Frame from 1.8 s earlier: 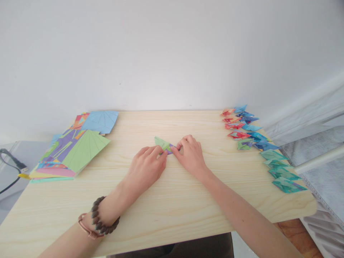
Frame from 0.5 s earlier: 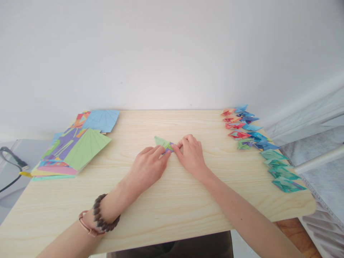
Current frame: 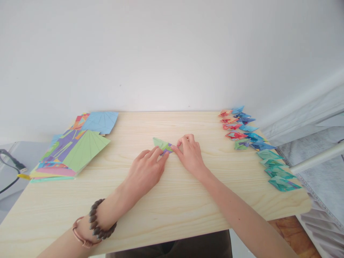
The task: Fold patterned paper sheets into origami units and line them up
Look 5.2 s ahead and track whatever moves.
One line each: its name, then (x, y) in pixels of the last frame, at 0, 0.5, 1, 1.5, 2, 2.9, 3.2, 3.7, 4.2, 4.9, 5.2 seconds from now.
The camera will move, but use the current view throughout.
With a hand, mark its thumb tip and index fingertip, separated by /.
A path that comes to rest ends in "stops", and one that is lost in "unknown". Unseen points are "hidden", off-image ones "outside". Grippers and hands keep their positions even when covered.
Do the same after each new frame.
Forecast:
left hand: (163, 162)/(169, 155) (162, 162)/(169, 154) (162, 162)/(170, 154) (162, 162)/(169, 154) (163, 162)/(169, 154) (163, 162)/(170, 154) (163, 162)/(172, 155) (161, 162)/(168, 156) (159, 161)/(164, 160) (162, 162)/(168, 160) (158, 151)/(161, 142)
right hand: (173, 146)/(178, 146) (174, 150)/(177, 147) (177, 150)/(178, 147) (177, 150)/(178, 147) (182, 149)/(180, 146) (177, 150)/(179, 147) (176, 150)/(178, 147) (178, 149)/(178, 146) (182, 149)/(179, 146) (176, 149)/(175, 142) (174, 151)/(173, 145)

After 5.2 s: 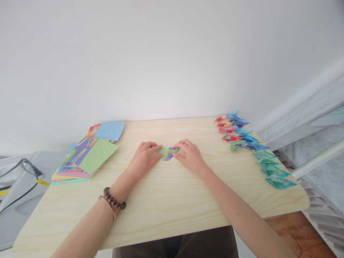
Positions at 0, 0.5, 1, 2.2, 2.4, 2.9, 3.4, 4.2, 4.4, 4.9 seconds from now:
green and purple folded origami paper: (167, 153) (168, 156) (168, 157) (167, 158) (167, 158) (167, 159) (167, 163) stops
left hand: (161, 154)/(164, 146) (163, 156)/(164, 150) (163, 158)/(163, 154) (164, 159)/(162, 154) (164, 159)/(162, 155) (157, 157)/(159, 156) (163, 158)/(164, 157) (155, 161)/(157, 161) (158, 162)/(159, 160) (160, 160)/(164, 160)
right hand: (175, 154)/(174, 148) (174, 155)/(175, 151) (174, 155)/(174, 154) (175, 154)/(173, 154) (176, 154)/(173, 154) (175, 154)/(173, 153) (172, 159)/(172, 157) stops

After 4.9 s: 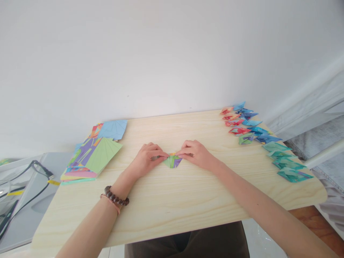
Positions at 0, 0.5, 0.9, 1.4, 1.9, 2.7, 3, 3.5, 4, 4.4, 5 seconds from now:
left hand: (165, 157)/(169, 157) (159, 160)/(171, 157) (154, 169)/(168, 158) (157, 168)/(171, 157) (159, 167)/(170, 158) (164, 161)/(169, 156) stops
right hand: (181, 157)/(176, 155) (187, 157)/(176, 156) (188, 158)/(179, 156) (187, 163)/(178, 157) (187, 163)/(180, 157) (175, 153)/(179, 152) (175, 154)/(179, 153) (175, 154)/(178, 152) (176, 154)/(178, 152) (182, 152)/(177, 149) (188, 150)/(178, 147)

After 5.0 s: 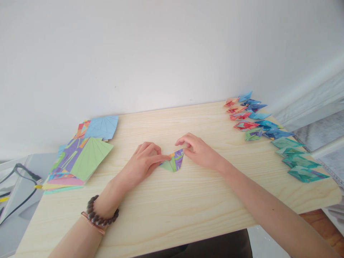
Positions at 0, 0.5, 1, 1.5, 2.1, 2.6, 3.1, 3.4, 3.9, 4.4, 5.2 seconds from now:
green and purple folded origami paper: (174, 161) (174, 161) (174, 162) (173, 161) (172, 162) (171, 162) (172, 160) (170, 158) (171, 159) (172, 161) (171, 153)
left hand: (161, 161)/(171, 160) (161, 161)/(170, 160) (160, 163)/(167, 162) (156, 164)/(162, 164) (154, 165)/(160, 165) (154, 163)/(160, 157) (161, 159)/(166, 155) (160, 156)/(165, 150) (165, 157)/(168, 150) (167, 158)/(171, 154) (164, 156)/(166, 155)
right hand: (188, 149)/(177, 147) (188, 150)/(177, 147) (188, 150)/(177, 147) (188, 150)/(177, 147) (190, 148)/(178, 146) (178, 155)/(176, 150) (175, 156)/(175, 149) (175, 157)/(175, 152) (176, 157)/(177, 154) (177, 160)/(178, 156) (180, 153)/(173, 150)

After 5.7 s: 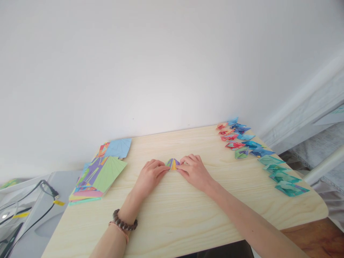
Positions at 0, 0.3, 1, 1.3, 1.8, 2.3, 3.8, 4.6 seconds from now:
left hand: (167, 170)/(171, 168) (165, 171)/(165, 171) (166, 173)/(168, 169) (166, 170)/(167, 171) (167, 169)/(165, 171) (167, 169)/(162, 172) (164, 170)/(161, 173) (161, 170)/(163, 168)
right hand: (179, 170)/(176, 170) (179, 170)/(180, 169) (182, 167)/(181, 169) (184, 166)/(181, 168) (184, 164)/(185, 167) (185, 167)/(185, 169) (186, 165)/(187, 167) (186, 165)/(186, 166)

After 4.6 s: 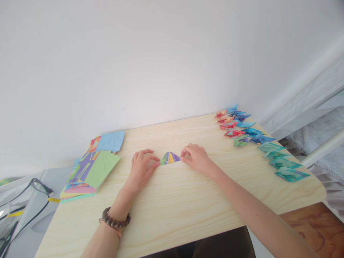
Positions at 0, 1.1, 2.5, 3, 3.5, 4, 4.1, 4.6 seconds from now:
left hand: (157, 162)/(159, 160) (152, 167)/(172, 162) (152, 167)/(171, 162) (155, 166)/(171, 162) (166, 162)/(165, 153) (168, 162)/(164, 151) stops

